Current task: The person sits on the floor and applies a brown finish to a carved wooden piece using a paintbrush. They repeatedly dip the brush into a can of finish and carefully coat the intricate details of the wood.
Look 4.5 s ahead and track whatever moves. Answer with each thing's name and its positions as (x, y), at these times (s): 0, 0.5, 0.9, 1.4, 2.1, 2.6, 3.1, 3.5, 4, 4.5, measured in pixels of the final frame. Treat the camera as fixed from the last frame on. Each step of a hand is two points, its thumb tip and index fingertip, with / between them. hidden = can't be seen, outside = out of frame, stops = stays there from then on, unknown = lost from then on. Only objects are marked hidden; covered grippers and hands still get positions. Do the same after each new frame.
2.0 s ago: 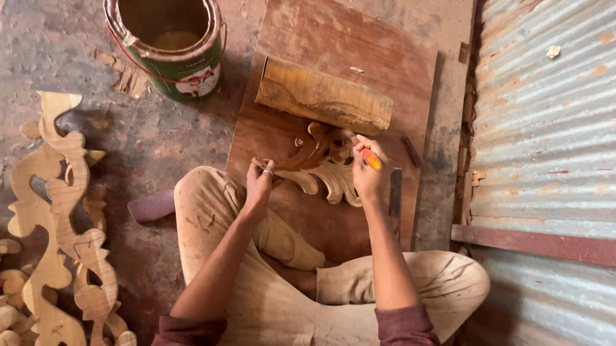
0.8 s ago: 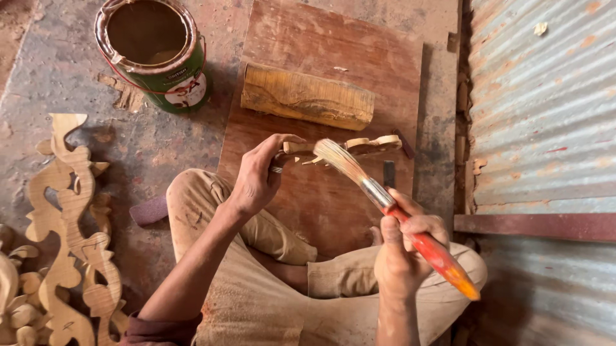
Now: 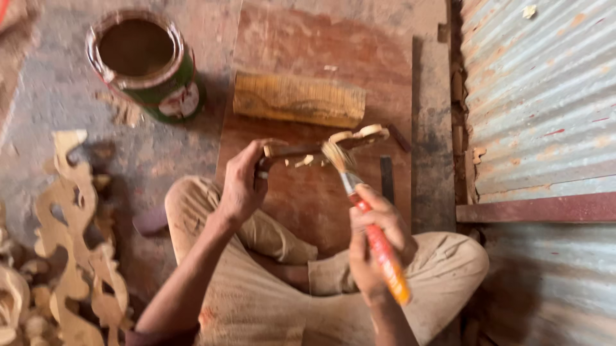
carved wooden leaf-scroll piece, partly stained brown: (321, 148) (326, 144) (324, 143) (331, 147) (316, 146) (323, 148) (357, 151) (360, 152) (296, 164) (272, 156)
paintbrush with red and orange handle: (364, 210) (347, 205) (382, 204) (413, 184) (367, 181) (419, 177) (387, 192) (457, 198) (426, 179) (392, 172)
left hand: (264, 159)/(279, 141) (276, 169)/(288, 145) (284, 161)/(287, 143) (293, 164)/(299, 144) (256, 163)/(262, 148) (268, 169)/(269, 149) (314, 182)/(318, 169) (308, 194)/(319, 165) (239, 178)/(239, 166) (210, 177)/(210, 164)
right hand: (352, 205)/(358, 209) (338, 205)/(343, 205) (372, 191)/(379, 198) (402, 181)/(418, 184) (364, 188)/(366, 190) (408, 177)/(419, 177) (383, 184)/(381, 184) (444, 188)/(461, 197) (426, 182)/(437, 183) (382, 174)/(393, 172)

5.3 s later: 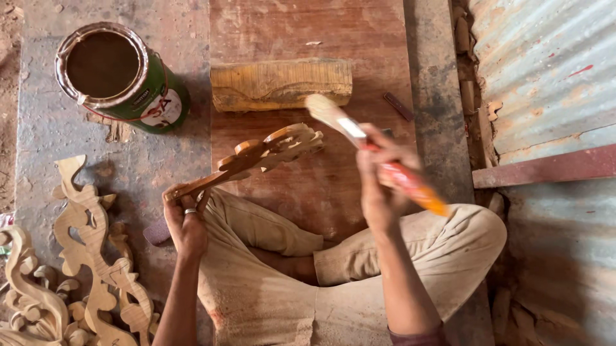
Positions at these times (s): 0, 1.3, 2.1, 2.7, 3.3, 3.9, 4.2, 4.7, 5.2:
carved wooden leaf-scroll piece, partly stained brown: (258, 156) (257, 153) (254, 143) (258, 152) (257, 157) (258, 153) (259, 148) (261, 148) (252, 147)
paintbrush with red and orange handle: (374, 154) (363, 138) (335, 147) (344, 147) (377, 135) (361, 149) (375, 142) (381, 140) (361, 148)
right hand: (366, 151)/(373, 154) (358, 139)/(368, 140) (330, 150)/(336, 148) (340, 146)/(341, 145) (366, 140)/(372, 139) (351, 148)/(359, 146) (369, 140)/(371, 143) (377, 137)/(378, 136) (356, 147)/(363, 145)

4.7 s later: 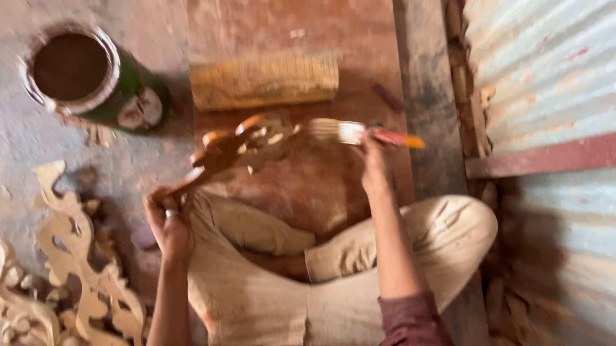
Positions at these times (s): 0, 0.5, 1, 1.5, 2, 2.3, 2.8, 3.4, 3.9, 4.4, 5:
carved wooden leaf-scroll piece, partly stained brown: (243, 149) (231, 149) (233, 161) (233, 158) (234, 159) (233, 161) (218, 163) (237, 147) (246, 145) (254, 138) (260, 145)
paintbrush with red and orange handle: (366, 135) (345, 144) (353, 140) (333, 146) (324, 149) (327, 147) (376, 140) (360, 166) (332, 150) (332, 138) (341, 145)
left hand: (166, 197)/(161, 190) (161, 196)/(160, 189) (167, 191)/(172, 190) (165, 190)/(171, 186) (167, 192)/(171, 189) (167, 192)/(171, 190) (168, 167)/(164, 177) (212, 136)/(187, 129) (208, 138)/(195, 129) (222, 146)/(209, 134) (223, 143)/(207, 135)
right hand: (361, 131)/(363, 130) (339, 144)/(347, 141) (346, 138)/(353, 139) (324, 147)/(327, 144) (322, 152)/(323, 150) (328, 147)/(330, 144) (370, 139)/(379, 138) (355, 161)/(362, 161) (318, 144)/(324, 143) (322, 142)/(323, 140) (330, 139)/(333, 137)

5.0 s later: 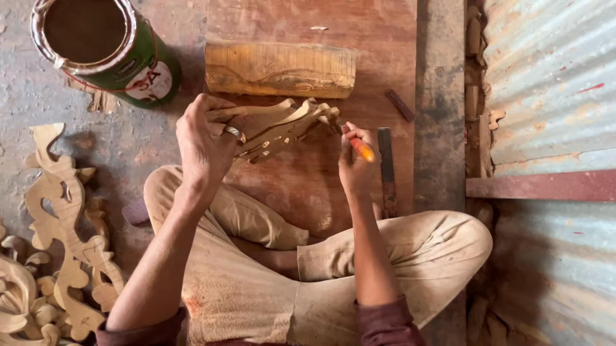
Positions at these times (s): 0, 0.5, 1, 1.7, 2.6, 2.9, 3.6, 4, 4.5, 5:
carved wooden leaf-scroll piece, partly stained brown: (276, 125) (268, 128) (263, 122) (259, 124) (260, 122) (262, 121) (263, 121) (257, 125) (215, 132) (207, 134)
paintbrush with red and orange handle: (352, 140) (363, 142) (363, 135) (360, 140) (359, 143) (355, 139) (376, 133) (371, 142) (367, 133) (347, 131)
left hand: (240, 116)/(226, 106) (233, 118)/(217, 106) (230, 108)/(213, 96) (219, 108)/(208, 93) (228, 109)/(212, 97) (227, 109)/(215, 95) (230, 110)/(213, 98) (215, 116)/(204, 102) (136, 138)/(125, 133) (123, 141)/(113, 136)
right hand: (343, 133)/(346, 131) (357, 133)/(358, 134) (358, 130)/(365, 130) (353, 136)/(359, 135) (350, 141)/(356, 140) (342, 139)/(348, 142) (368, 135)/(377, 135) (364, 137)/(372, 137) (360, 135)/(372, 130) (347, 131)/(352, 133)

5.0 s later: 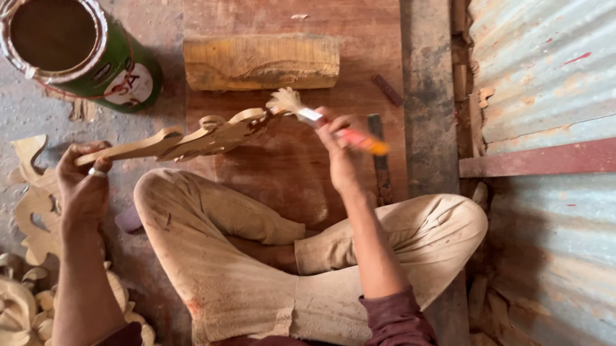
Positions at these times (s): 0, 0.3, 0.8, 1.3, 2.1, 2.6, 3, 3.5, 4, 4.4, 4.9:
carved wooden leaf-scroll piece, partly stained brown: (193, 141) (186, 143) (196, 146) (198, 143) (221, 171) (222, 192) (190, 179) (192, 186) (210, 178) (220, 138) (246, 113)
paintbrush with red and orange handle: (329, 125) (363, 114) (364, 113) (343, 123) outside (96, 68) (44, 64) (71, 58) (181, 29) (334, 58) (384, 121)
left hand: (108, 156)/(97, 153) (96, 163)/(89, 162) (107, 171)/(101, 169) (112, 165)/(104, 161) (226, 226)/(215, 207) (237, 217)/(235, 210) (202, 222)/(197, 212) (201, 232)/(189, 211) (214, 214)/(205, 195) (201, 160)/(184, 136) (203, 113)/(185, 88)
right hand: (329, 125)/(335, 127) (378, 119)/(380, 119) (366, 118)/(374, 120) (342, 129)/(352, 129) outside (115, 87)/(110, 74) (56, 69)/(43, 79) (75, 70)/(67, 64) (188, 21)/(191, 23) (349, 57)/(343, 54) (390, 120)/(392, 121)

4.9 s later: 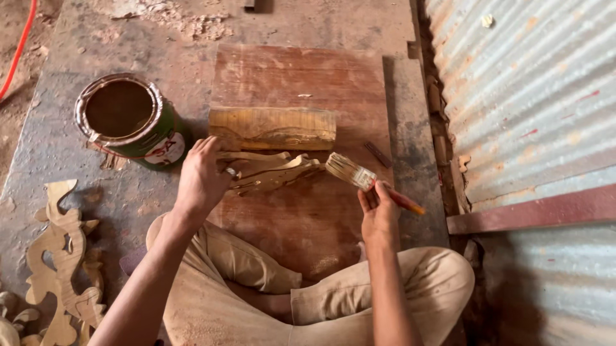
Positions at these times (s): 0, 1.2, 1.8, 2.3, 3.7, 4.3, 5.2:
paintbrush with red and orange handle: (375, 184) (368, 175) (352, 166) (366, 172) (361, 179) (363, 179) (360, 172)
right hand: (380, 182)/(382, 183) (363, 173)/(367, 172) (349, 162)/(354, 163) (363, 165)/(366, 165) (363, 176)/(365, 176) (366, 178)/(368, 177) (357, 169)/(362, 168)

